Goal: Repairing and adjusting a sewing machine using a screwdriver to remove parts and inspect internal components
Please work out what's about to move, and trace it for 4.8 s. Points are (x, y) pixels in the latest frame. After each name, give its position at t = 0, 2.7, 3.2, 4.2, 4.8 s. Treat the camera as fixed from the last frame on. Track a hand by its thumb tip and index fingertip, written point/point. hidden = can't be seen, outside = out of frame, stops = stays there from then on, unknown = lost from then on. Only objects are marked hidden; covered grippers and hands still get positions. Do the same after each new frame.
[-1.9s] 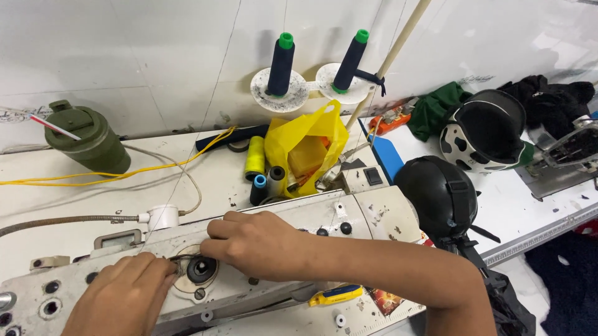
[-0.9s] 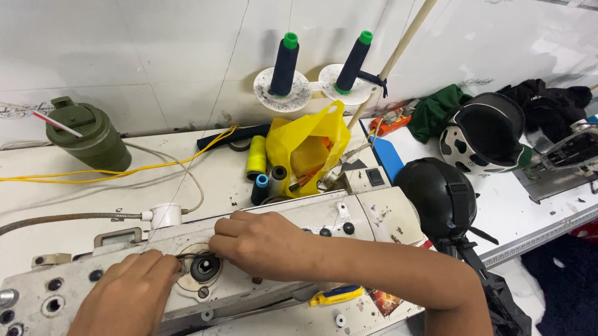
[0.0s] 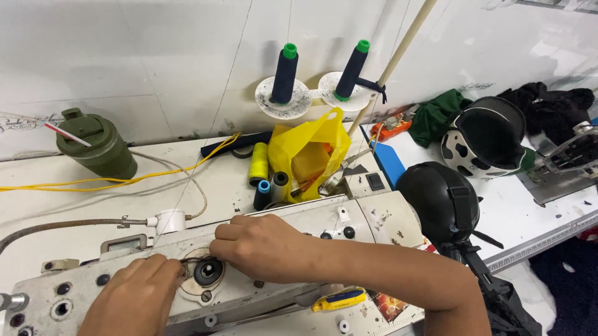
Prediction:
yellow and blue screwdriver: (338, 300) (336, 289) outside hidden hidden
left hand: (172, 282)/(171, 281) (175, 290)/(184, 275) (189, 284)/(180, 283) (180, 272)/(182, 259) (184, 266)/(182, 257)
right hand: (228, 248)/(227, 253) (349, 300)/(350, 276) (386, 334)/(376, 319) unknown

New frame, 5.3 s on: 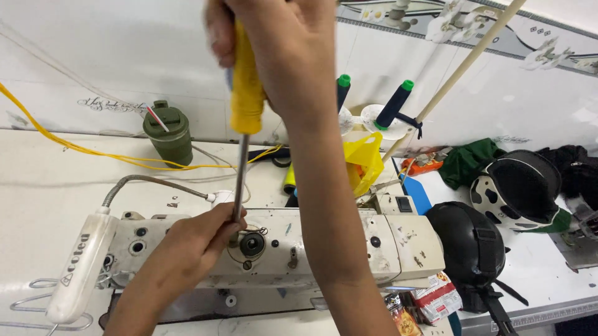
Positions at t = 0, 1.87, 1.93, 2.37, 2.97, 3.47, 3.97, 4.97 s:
yellow and blue screwdriver: (247, 93) (387, 306) stops
empty silver bobbin: outside outside outside (330, 317) (291, 279) (246, 234) stops
metal bobbin winder latch lever: (248, 231) hidden hidden (250, 222) (250, 222) (241, 223) (236, 220) hidden
left hand: (238, 229)/(243, 225) (201, 311)/(198, 304) (199, 312)/(195, 308) (215, 308)/(210, 323) (242, 208)/(219, 208) (222, 230)/(229, 223) (217, 229)/(221, 215) (197, 241)/(198, 235)
right hand: outside/(237, 27) (397, 302)/(410, 303) (387, 302)/(402, 302) outside (311, 331)/(307, 326) (249, 240)/(257, 242) (248, 265)/(255, 242) (225, 227)/(229, 231)

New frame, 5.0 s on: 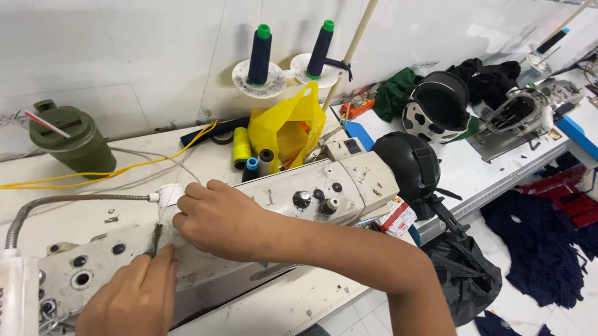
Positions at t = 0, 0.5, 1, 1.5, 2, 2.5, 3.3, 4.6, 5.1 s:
yellow and blue screwdriver: (366, 245) (366, 245) (366, 245) (366, 245) (366, 245) (366, 245) (366, 245) (347, 251) (415, 205)
left hand: (166, 252)/(165, 244) (165, 254)/(166, 242) (157, 238)/(155, 228) (159, 226)/(158, 213) (168, 225)/(167, 210) (168, 224)/(171, 209) (183, 233)/(184, 230) (180, 264)/(184, 252) (276, 280)/(269, 264)
right hand: (193, 226)/(198, 228) (195, 225)/(200, 229) (188, 228)/(195, 234) (194, 217)/(196, 221) (199, 221)/(200, 226) (196, 222)/(195, 225) (279, 235)/(273, 226) (356, 236)/(358, 239) (419, 177)/(463, 172)

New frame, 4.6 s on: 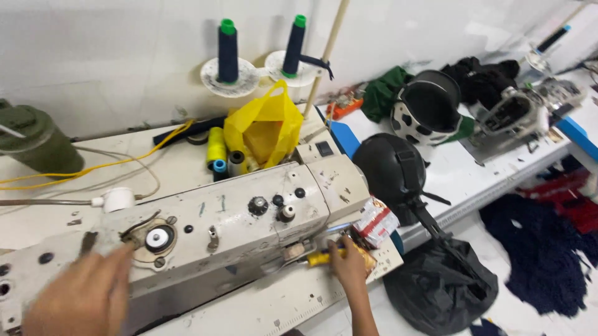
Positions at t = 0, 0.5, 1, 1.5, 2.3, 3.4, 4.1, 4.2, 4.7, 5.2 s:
yellow and blue screwdriver: (322, 259) (340, 222) outside outside hidden (32, 57) (354, 267) (345, 264) (333, 274) (335, 283)
metal bobbin winder latch lever: (138, 225) (138, 225) (145, 224) stops
bobbin wound with navy thread: hidden hidden (126, 231) (122, 236) (115, 243) hidden hidden (243, 254) (138, 280) hidden
left hand: (128, 274)/(135, 261) (232, 292)/(227, 274) (149, 220)/(142, 228) (143, 216)/(136, 229) (135, 232)/(140, 236) (129, 245)/(128, 242) (277, 229)/(270, 218) (260, 240)/(258, 237) (149, 260)/(142, 267) (137, 278)/(146, 269)
right hand: (332, 243)/(335, 246) (352, 188)/(393, 184) unknown

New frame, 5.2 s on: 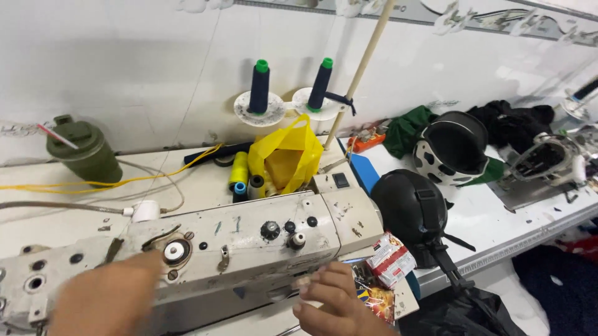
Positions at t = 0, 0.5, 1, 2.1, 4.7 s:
left hand: (141, 285)/(151, 277) (157, 243)/(166, 239) (163, 256)/(176, 256) (147, 266)/(153, 263) outside/(207, 323)
right hand: (293, 314)/(295, 305) (218, 225)/(221, 214) (207, 215)/(185, 204) (208, 228)/(172, 223) (188, 229)/(186, 226)

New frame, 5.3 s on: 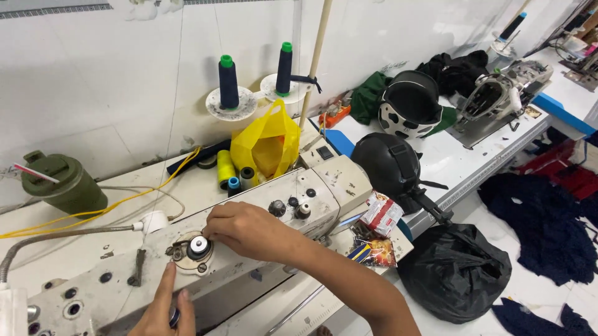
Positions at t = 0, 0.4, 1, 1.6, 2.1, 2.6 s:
right hand: (209, 239)/(206, 237) (209, 233)/(206, 235) (211, 233)/(206, 234) (208, 233)/(205, 232) (216, 233)/(207, 230) (237, 236)/(215, 235)

